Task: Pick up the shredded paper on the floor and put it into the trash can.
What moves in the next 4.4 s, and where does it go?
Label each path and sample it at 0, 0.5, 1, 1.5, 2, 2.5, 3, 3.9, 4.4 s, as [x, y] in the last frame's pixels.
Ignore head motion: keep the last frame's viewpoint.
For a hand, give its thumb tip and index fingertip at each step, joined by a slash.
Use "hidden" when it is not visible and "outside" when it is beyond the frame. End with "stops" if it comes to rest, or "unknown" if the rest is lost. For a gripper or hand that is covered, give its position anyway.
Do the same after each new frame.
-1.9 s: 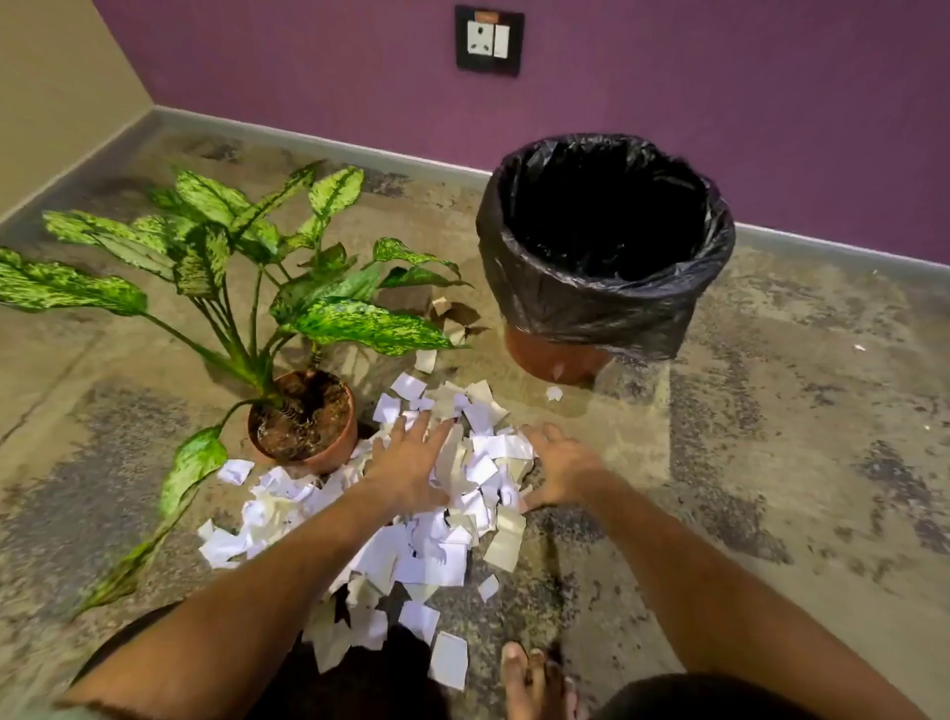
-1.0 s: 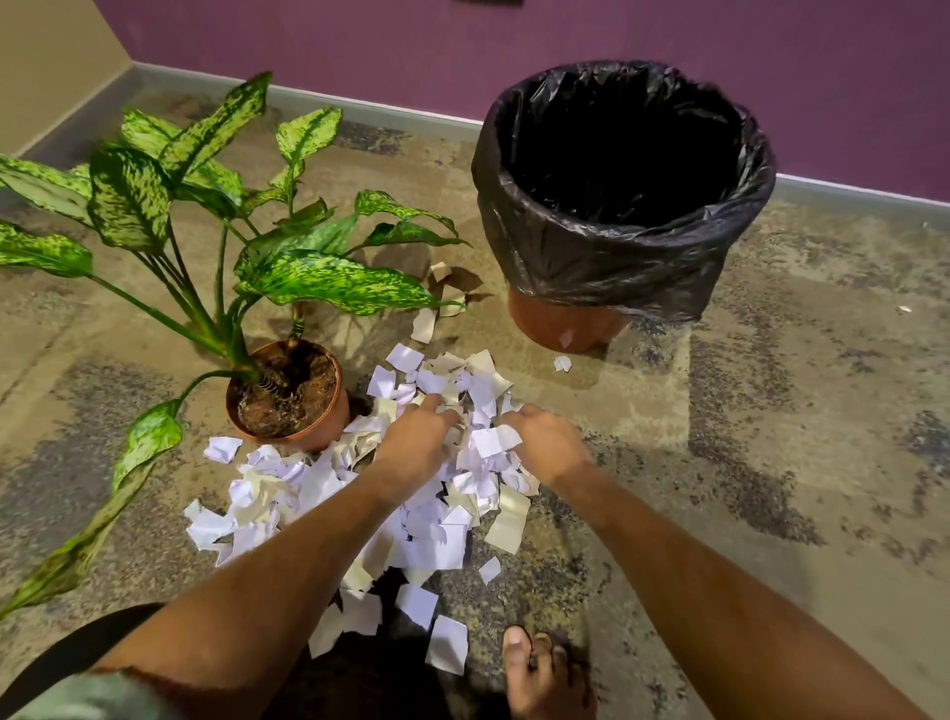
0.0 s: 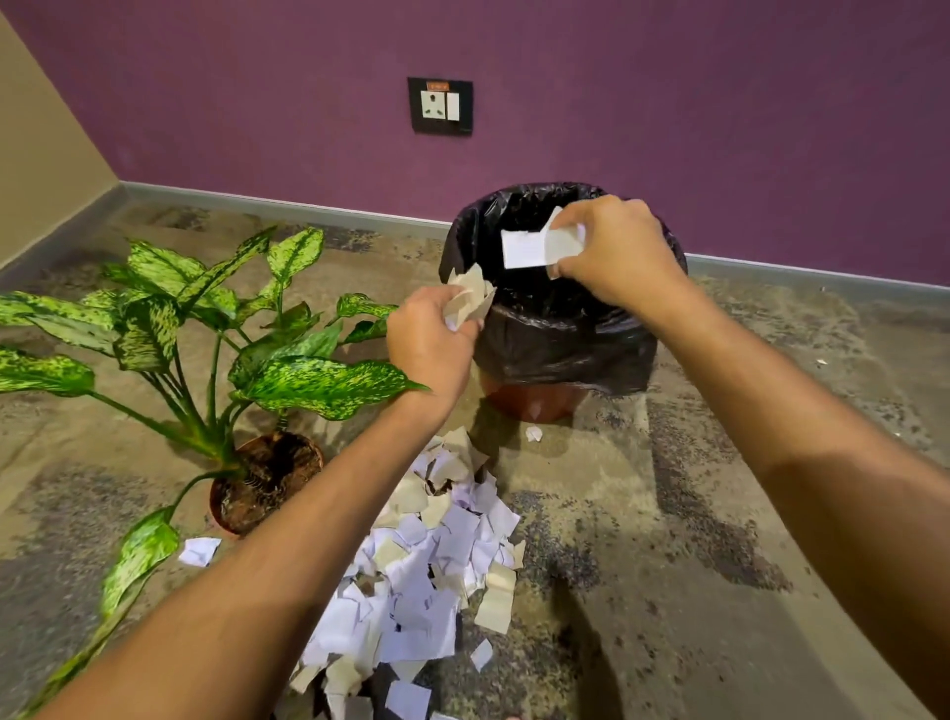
pile of torn paper scraps: [423, 564] [423, 564] [423, 564] [423, 564] [370, 568] [388, 572] [399, 595] stops
handful of paper scraps: [469, 297] [521, 241] [537, 254] hidden hidden hidden hidden hidden hidden
handful of paper scraps: hidden hidden hidden hidden hidden [406, 533] [439, 460] [531, 254] hidden
left hand: [476, 311]/[462, 288] [531, 258]/[521, 235] [562, 286]/[526, 221] [512, 447]/[527, 402] [437, 612]/[412, 509] [384, 554]/[397, 510] [419, 463]/[423, 443] [529, 281]/[510, 246] [561, 381]/[554, 318]
right hand: [562, 270]/[557, 224] [602, 275]/[575, 222] [587, 287]/[574, 242] [524, 458]/[516, 436] [471, 596]/[444, 499] [479, 509]/[450, 495] [481, 445]/[447, 425] [576, 283]/[564, 232] [575, 304]/[547, 270]

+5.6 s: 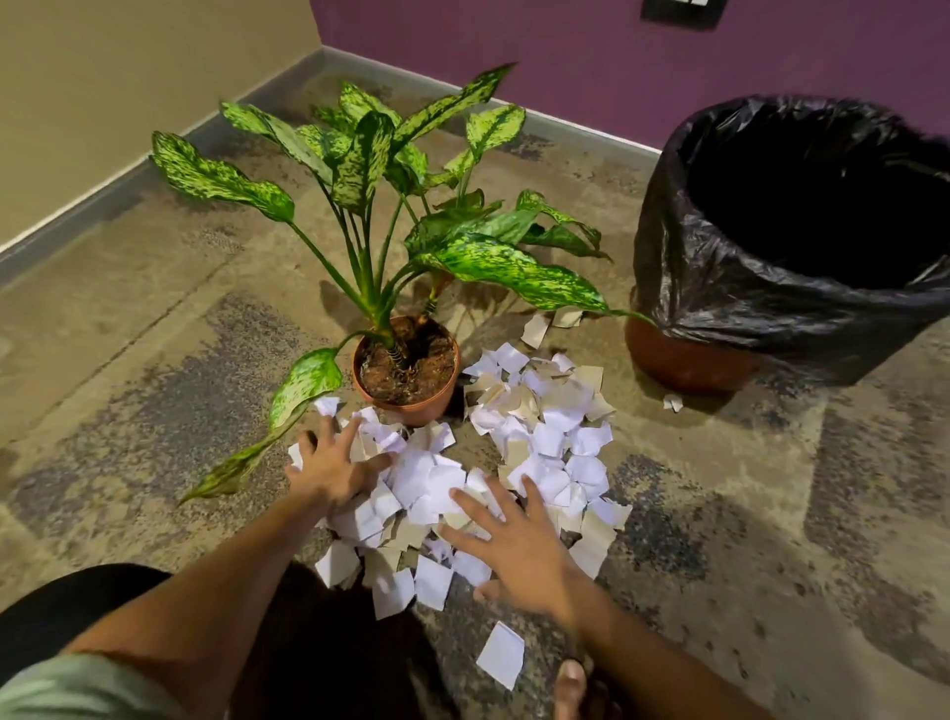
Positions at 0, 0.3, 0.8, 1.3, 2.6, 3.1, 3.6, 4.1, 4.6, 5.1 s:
pile of torn paper scraps: [475, 468] [477, 461] [500, 474] [505, 454] [545, 480] [532, 445] stops
handful of paper scraps: hidden hidden hidden hidden [534, 410] [657, 274] [802, 174] hidden hidden hidden
handful of paper scraps: hidden hidden hidden hidden [580, 408] [827, 179] [821, 244] hidden hidden hidden
left hand: [390, 454]/[356, 413] [440, 476]/[407, 439] [412, 520]/[352, 481] [507, 539]/[448, 475] [532, 421]/[539, 399] [647, 302]/[651, 280] [787, 208]/[806, 170] [833, 287]/[877, 234] [543, 467]/[548, 459] [365, 477]/[331, 443]
right hand: [474, 590]/[459, 525] [520, 513]/[510, 474] [489, 667]/[467, 597] [541, 542]/[519, 476] [622, 436]/[597, 413] [900, 216]/[863, 182] [882, 221]/[883, 172] [919, 246]/[905, 188] [569, 466]/[550, 437] [397, 495]/[397, 458]

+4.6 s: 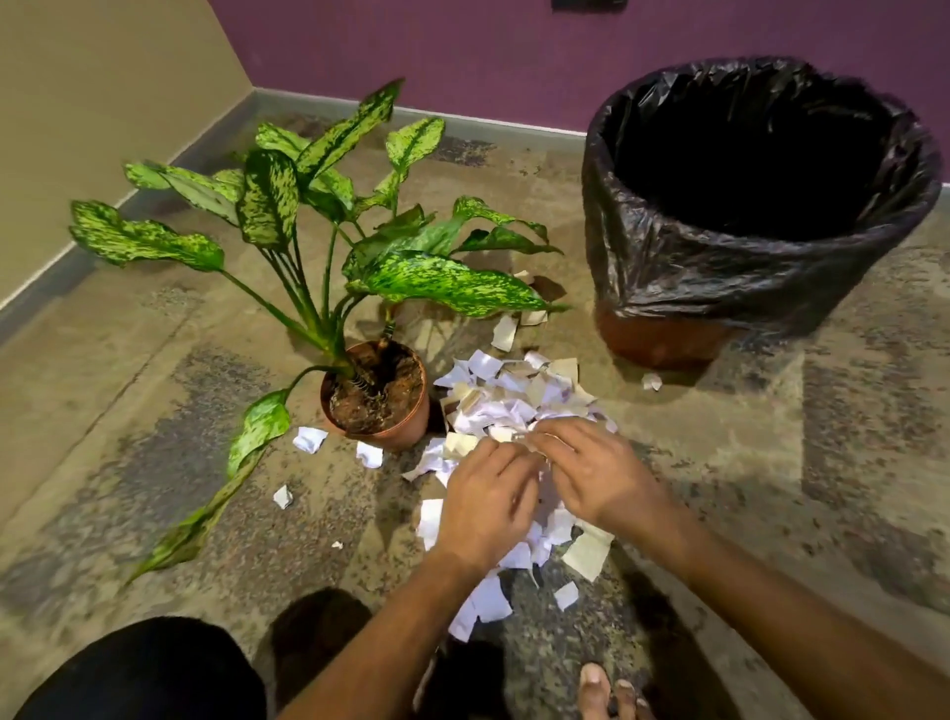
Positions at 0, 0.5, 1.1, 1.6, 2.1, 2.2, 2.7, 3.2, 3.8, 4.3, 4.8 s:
pile of torn paper scraps: [512, 453] [512, 453] [512, 453] [512, 453] [512, 453] [512, 453] [530, 471] [547, 469] [593, 492] [593, 492] [554, 457]
handful of paper scraps: hidden hidden hidden hidden hidden hidden hidden [524, 426] [689, 220] hidden hidden
handful of paper scraps: hidden hidden hidden hidden hidden hidden hidden [604, 406] [755, 177] hidden hidden
left hand: [521, 471]/[526, 462] [352, 511]/[313, 483] [331, 550]/[309, 505] [332, 564]/[337, 544] [391, 536]/[407, 540] [402, 527]/[418, 534] [448, 514]/[436, 508] [520, 429]/[526, 423] [664, 222]/[683, 210] [735, 188]/[755, 96] [529, 546]/[521, 497]
right hand: [549, 465]/[527, 439] [385, 525]/[382, 486] [342, 484]/[324, 477] [360, 503]/[344, 472] [484, 483]/[480, 484] [512, 480]/[504, 482] [574, 508]/[556, 474] [633, 431]/[605, 391] [734, 175]/[741, 146] [844, 197]/[816, 164] [565, 653]/[545, 579]

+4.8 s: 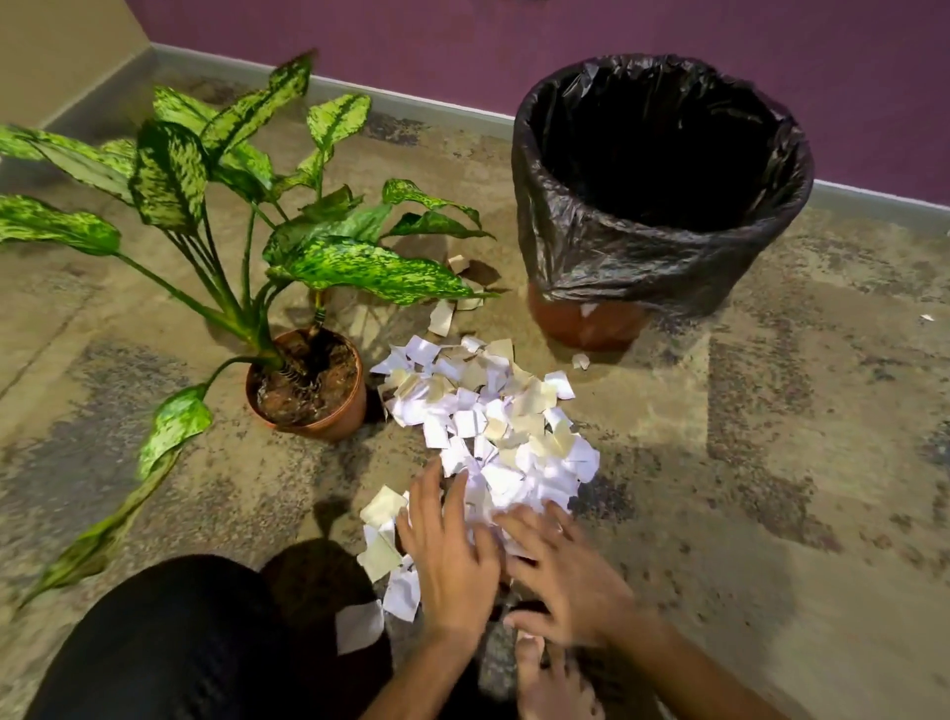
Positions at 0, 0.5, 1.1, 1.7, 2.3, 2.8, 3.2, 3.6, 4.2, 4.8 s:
pile of torn paper scraps: [490, 438] [483, 434] [497, 423] [493, 416] [486, 414] [548, 399] [548, 399] [548, 399] [513, 409] [508, 413]
handful of paper scraps: hidden hidden hidden hidden [484, 396] [555, 207] [621, 124] hidden hidden hidden
handful of paper scraps: hidden hidden hidden hidden [523, 397] [646, 173] [677, 147] hidden hidden hidden
left hand: [469, 524]/[460, 478] [446, 559]/[367, 544] [450, 516]/[405, 440] [451, 475]/[467, 447] [477, 394]/[483, 368] [547, 208]/[549, 172] [611, 119]/[611, 56] [622, 338]/[644, 274] [534, 521]/[503, 424] [534, 528]/[508, 429]
right hand: [505, 620]/[485, 553] [500, 536]/[459, 508] [517, 573]/[509, 512] [537, 491]/[500, 451] [540, 440]/[525, 407] [675, 150]/[658, 130] [691, 145]/[682, 85] [661, 262]/[645, 248] [555, 545]/[549, 449] [556, 546]/[548, 448]

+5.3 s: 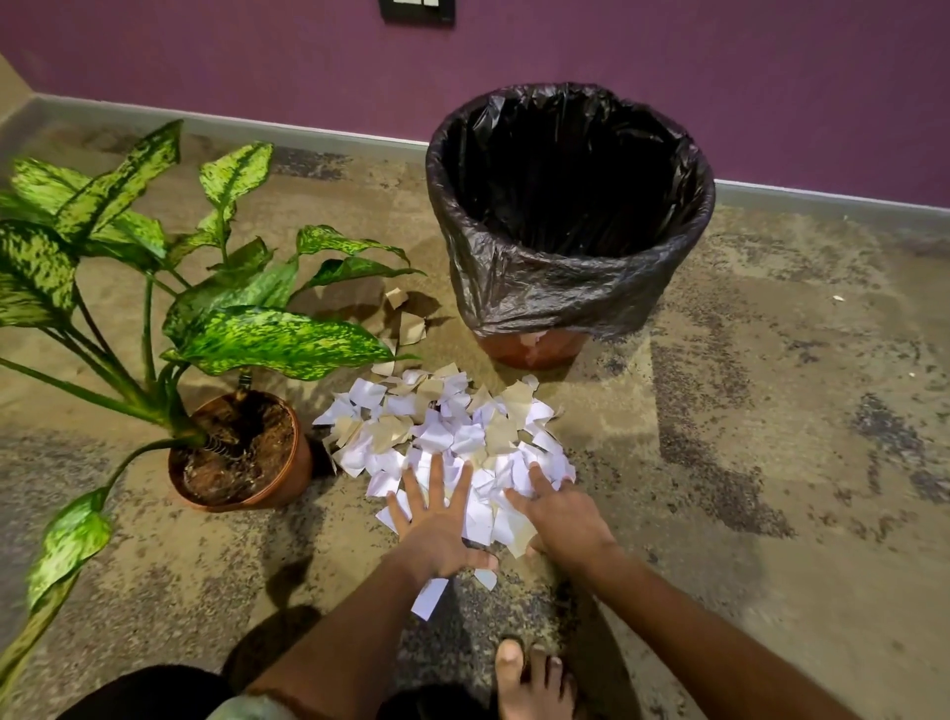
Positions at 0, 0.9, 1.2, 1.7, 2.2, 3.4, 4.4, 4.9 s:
pile of torn paper scraps: [453, 445] [449, 434] [462, 444] [497, 451] [497, 451] [497, 451] [457, 438] [437, 436]
handful of paper scraps: hidden [474, 446] [463, 430] [542, 377] [571, 159] hidden hidden hidden
handful of paper scraps: hidden [526, 446] [542, 424] [603, 178] [634, 193] hidden hidden hidden
handful of paper scraps: hidden hidden hidden hidden hidden hidden [469, 471] [475, 436]
left hand: [498, 565]/[464, 464] [472, 460]/[471, 403] [447, 439]/[473, 397] [511, 391]/[549, 349] [550, 202]/[578, 139] [468, 547]/[391, 513] [408, 527]/[419, 501] [426, 486]/[429, 484]
right hand: [535, 536]/[507, 479] [550, 456]/[518, 426] [565, 421]/[535, 394] [625, 180]/[617, 148] [595, 208]/[620, 152] [536, 525]/[558, 463] [506, 496]/[467, 474] [493, 422]/[471, 421]

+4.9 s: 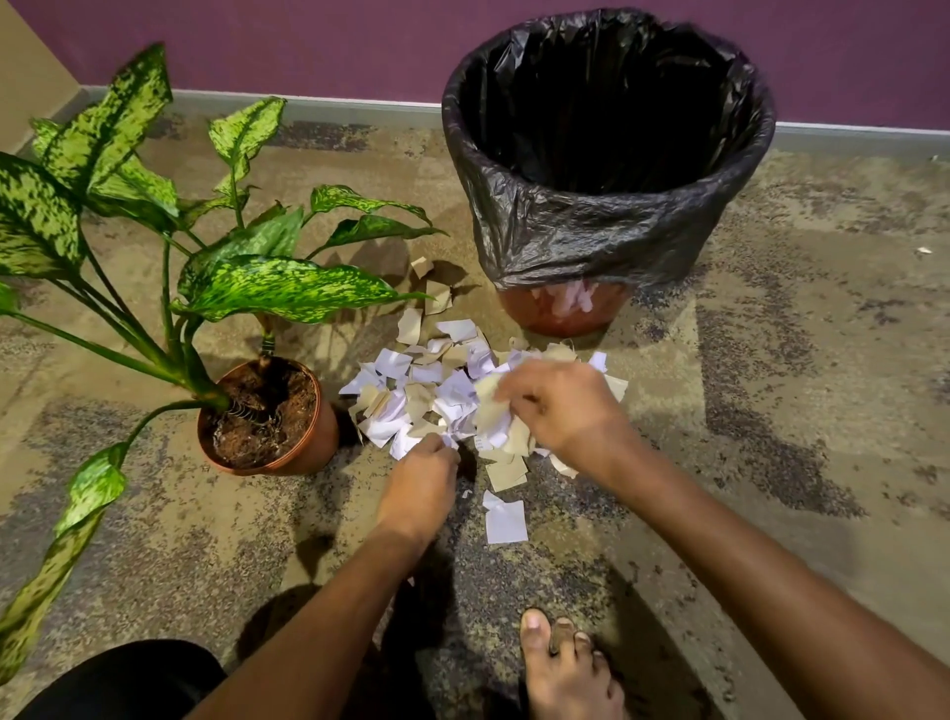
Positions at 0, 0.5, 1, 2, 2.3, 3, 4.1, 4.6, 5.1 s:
pile of torn paper scraps: [460, 401] [482, 395] [484, 401] [484, 401] [484, 401] [484, 401] [484, 399] [466, 394] [463, 386]
handful of paper scraps: [497, 398] [560, 149] hidden hidden hidden hidden hidden hidden hidden
handful of paper scraps: hidden [507, 404] [597, 182] hidden hidden hidden hidden hidden hidden
handful of paper scraps: hidden hidden hidden hidden hidden hidden [537, 454] [567, 356] [591, 172]
handful of paper scraps: hidden hidden hidden hidden hidden hidden hidden [491, 434] [579, 331]
left hand: [451, 454]/[455, 453] [505, 433]/[512, 421] [594, 217]/[592, 212] [535, 365]/[539, 352] [439, 519]/[439, 512] [416, 595]/[409, 581] [504, 468]/[516, 440] [492, 466]/[503, 450] [576, 372]/[575, 370]
right hand: [516, 383]/[493, 382] [571, 118]/[541, 120] [634, 92]/[640, 24] [525, 481]/[517, 437] [507, 536]/[463, 480] [488, 501]/[476, 490] [555, 460]/[536, 437] [562, 340]/[556, 336] [613, 152]/[594, 104]

